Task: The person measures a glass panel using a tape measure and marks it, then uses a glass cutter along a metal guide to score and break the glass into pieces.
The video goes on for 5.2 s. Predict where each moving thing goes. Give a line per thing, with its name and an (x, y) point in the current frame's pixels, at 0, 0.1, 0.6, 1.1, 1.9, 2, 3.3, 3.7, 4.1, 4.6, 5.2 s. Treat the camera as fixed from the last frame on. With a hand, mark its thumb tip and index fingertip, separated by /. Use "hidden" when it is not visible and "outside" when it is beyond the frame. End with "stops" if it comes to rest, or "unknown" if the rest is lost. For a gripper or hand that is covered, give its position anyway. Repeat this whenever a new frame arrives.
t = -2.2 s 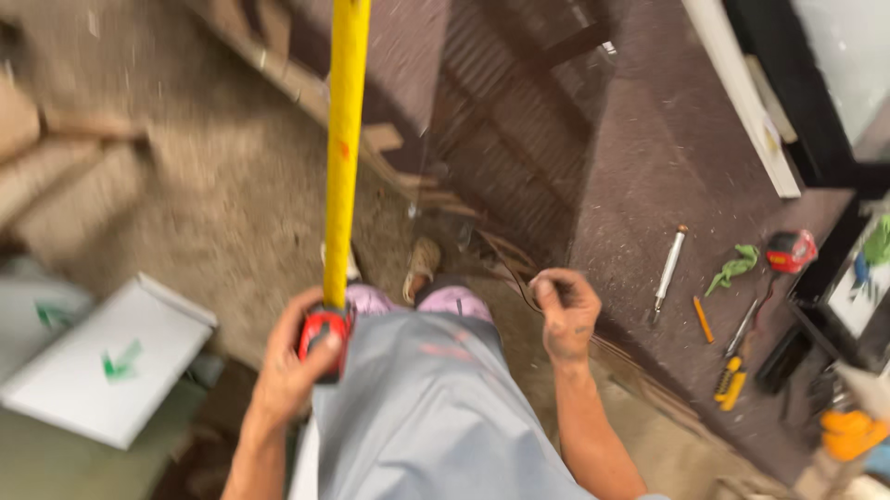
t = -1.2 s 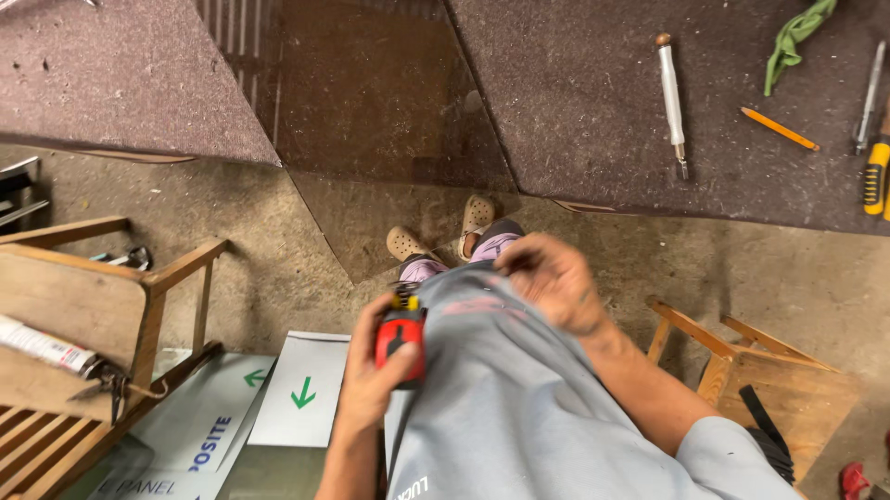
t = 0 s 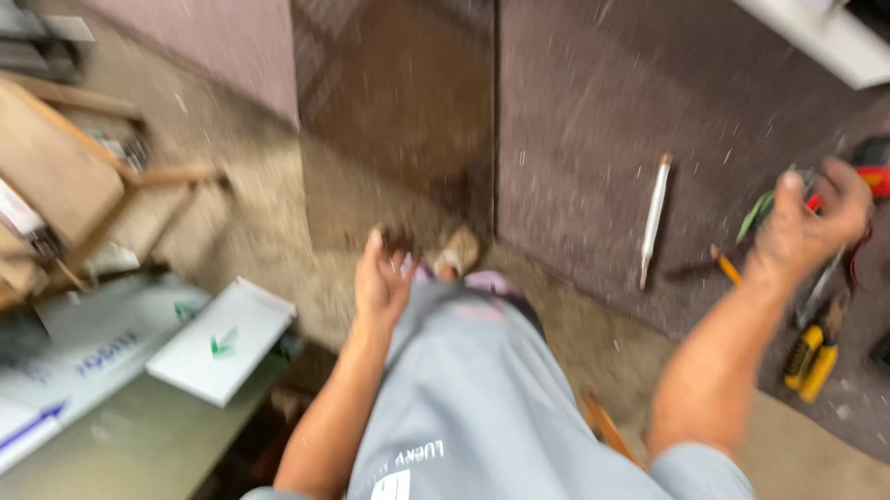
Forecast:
red and black tape measure: (820, 197) (759, 209) (759, 209) (759, 209) (759, 209) (759, 209) (841, 225) (249, 240) (270, 288) (261, 273) (233, 277)
dark tinted glass panel: (398, 111) (398, 111) (333, 80) (353, 39) (415, 73) (424, 81) (455, 81) stops
metal scribe pen: outside outside outside outside outside outside outside outside outside outside (134, 67)
thin glass offcut strip: outside outside outside outside outside outside outside outside outside outside (13, 45)
left hand: (376, 248)/(389, 240) (361, 237)/(376, 226) (302, 232)/(315, 233) (354, 214)/(357, 218) (371, 213)/(356, 214) (380, 215)/(363, 208) (803, 295)/(844, 168) (182, 230)/(219, 192) (199, 273)/(240, 246) (211, 263)/(239, 238) (179, 281)/(210, 257)
right hand: (774, 189)/(816, 174) (715, 180)/(740, 166) (482, 244)/(497, 218) (474, 203)/(504, 184) (486, 153)/(541, 131) (493, 148)/(548, 125) (721, 360)/(732, 354) (379, 81)/(379, 74) outside outside (141, 96)/(148, 97)

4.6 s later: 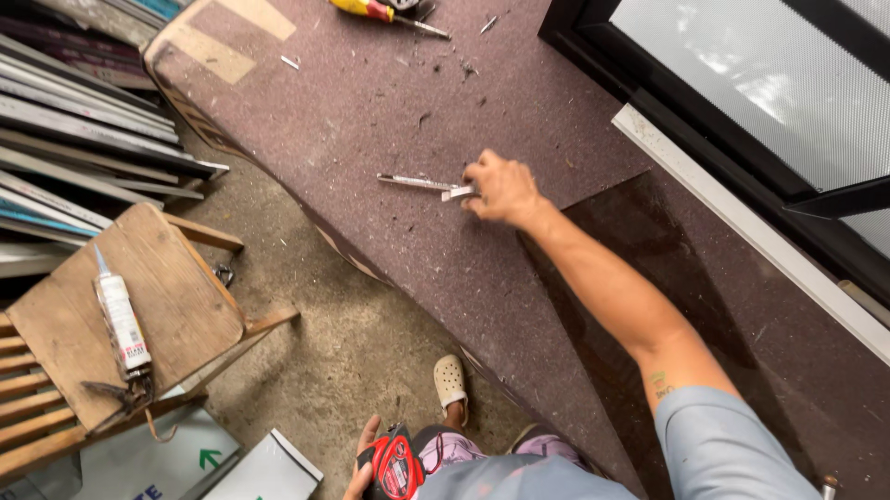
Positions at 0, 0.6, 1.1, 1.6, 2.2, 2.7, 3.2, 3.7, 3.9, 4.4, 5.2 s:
red and black tape measure: (394, 465) (407, 494) outside (343, 492) outside outside outside outside outside outside outside
metal scribe pen: (460, 192) (389, 262) (423, 338) (432, 376) outside outside outside outside (886, 420) outside outside
thin glass offcut strip: (428, 183) (350, 241) (398, 330) hidden hidden hidden hidden hidden hidden hidden hidden
left hand: (364, 459)/(372, 412) outside/(374, 459) outside/(363, 495) (326, 486)/(327, 449) outside outside outside outside outside outside outside
right hand: (467, 201)/(474, 180) (375, 293)/(379, 293) (404, 350)/(415, 344) (401, 371)/(415, 371) outside outside outside outside outside outside outside

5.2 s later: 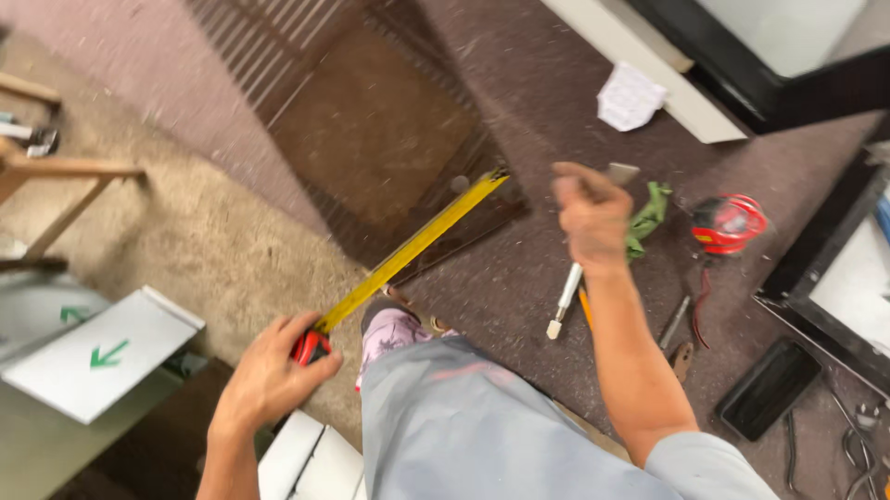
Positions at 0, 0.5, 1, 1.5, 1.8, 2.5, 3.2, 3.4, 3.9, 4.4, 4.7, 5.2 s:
red and black tape measure: (311, 347) (291, 324) (294, 310) (300, 312) stops
metal scribe pen: (598, 181) (571, 269) (461, 291) (450, 270) (457, 264) (468, 253) (563, 229) (514, 243) (459, 260) stops
left hand: (337, 364)/(316, 322) (312, 342)/(302, 299) (307, 332)/(306, 290) (312, 332)/(308, 288) (317, 332)/(310, 289) stops
right hand: (561, 186)/(555, 175) (593, 259)/(547, 257) (429, 282)/(431, 271) (420, 257)/(421, 251) (426, 250)/(427, 246) (432, 247)/(435, 245) (536, 209)/(539, 204) (482, 230)/(482, 226) (425, 251)/(431, 247) stops

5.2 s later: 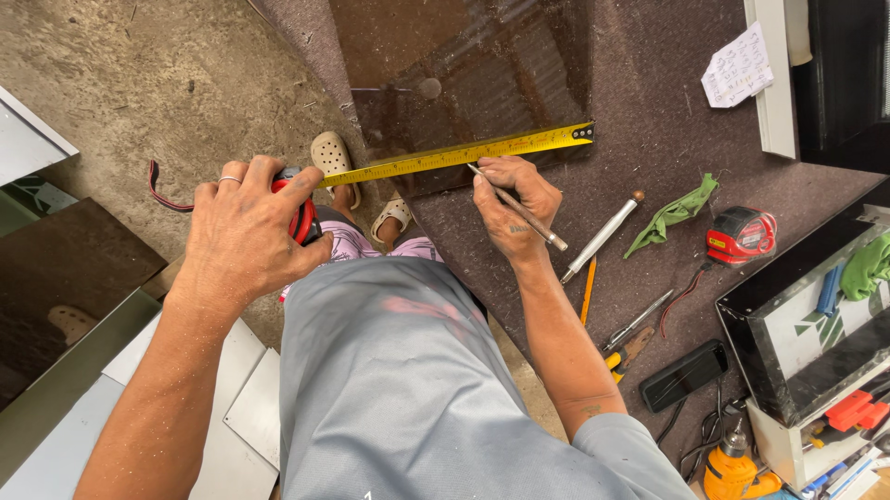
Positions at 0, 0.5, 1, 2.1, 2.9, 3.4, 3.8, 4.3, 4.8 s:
red and black tape measure: (300, 214) (299, 212) (300, 213) outside outside outside outside outside outside
metal scribe pen: (517, 207) (515, 203) (520, 201) (596, 131) (592, 2) outside outside outside outside
left hand: (324, 246)/(315, 179) (325, 243)/(315, 176) (324, 245)/(315, 175) outside outside outside outside outside outside
right hand: (478, 176)/(486, 176) (476, 173)/(483, 174) (479, 171)/(486, 176) (564, 90)/(570, 87) outside outside outside outside outside

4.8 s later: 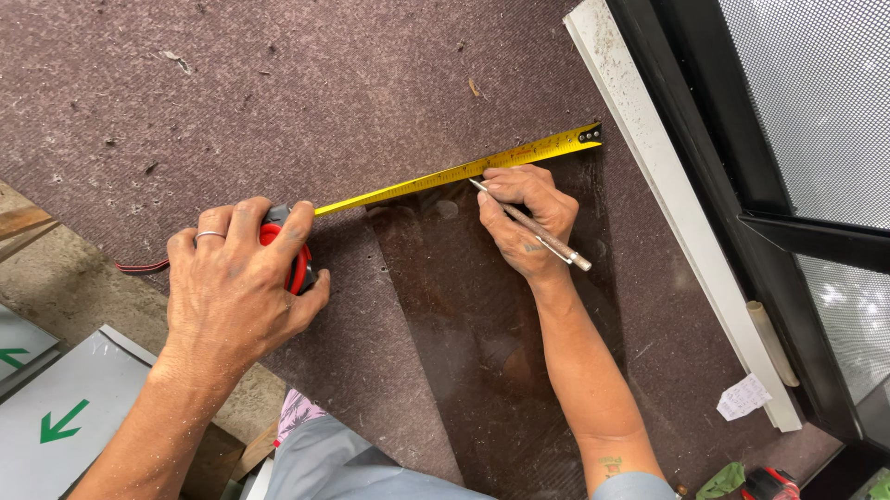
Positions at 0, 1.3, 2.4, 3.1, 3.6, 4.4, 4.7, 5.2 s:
red and black tape measure: (292, 256) (296, 254) (458, 456) (685, 374) stops
dark tinted glass panel: (501, 344) (501, 344) (501, 344) (501, 344) (532, 326) (554, 409) (560, 390) (511, 311)
metal scribe pen: (531, 225) (525, 227) (678, 423) (712, 411) stops
long white metal guide bar: (681, 215) (681, 215) (681, 215) (681, 215) (681, 215) (681, 215) (681, 215) (680, 158)
left hand: (322, 280)/(305, 210) (324, 277)/(308, 206) outside/(558, 413) (626, 435)/(674, 432) (455, 152)/(422, 133) (691, 443)/(723, 431) (606, 485)/(627, 455) (592, 430)/(602, 404)
right hand: (479, 194)/(488, 194) (482, 190)/(490, 191) (685, 438)/(676, 432) outside (613, 395)/(644, 383) (641, 442)/(671, 431) (725, 489)/(728, 484) (746, 361)/(780, 340)

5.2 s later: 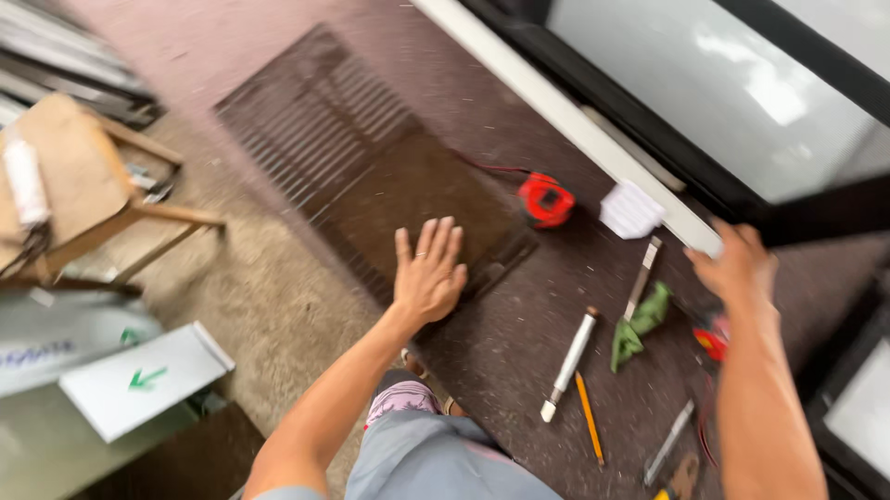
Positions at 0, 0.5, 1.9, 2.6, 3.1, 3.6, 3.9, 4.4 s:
dark tinted glass panel: (375, 174) (369, 198) stops
long white metal guide bar: (563, 114) (548, 157) (371, 258) (372, 260) (347, 222) (339, 213) stops
left hand: (456, 272)/(448, 233) (337, 267)/(313, 243) (358, 243)/(309, 189) (361, 245)/(311, 192) (357, 240)/(306, 188) stops
right hand: (690, 252)/(716, 216) (687, 349)/(725, 307) (448, 359)/(468, 329) (451, 360)/(469, 329) (465, 371)/(478, 339) (482, 385)/(498, 358) stops

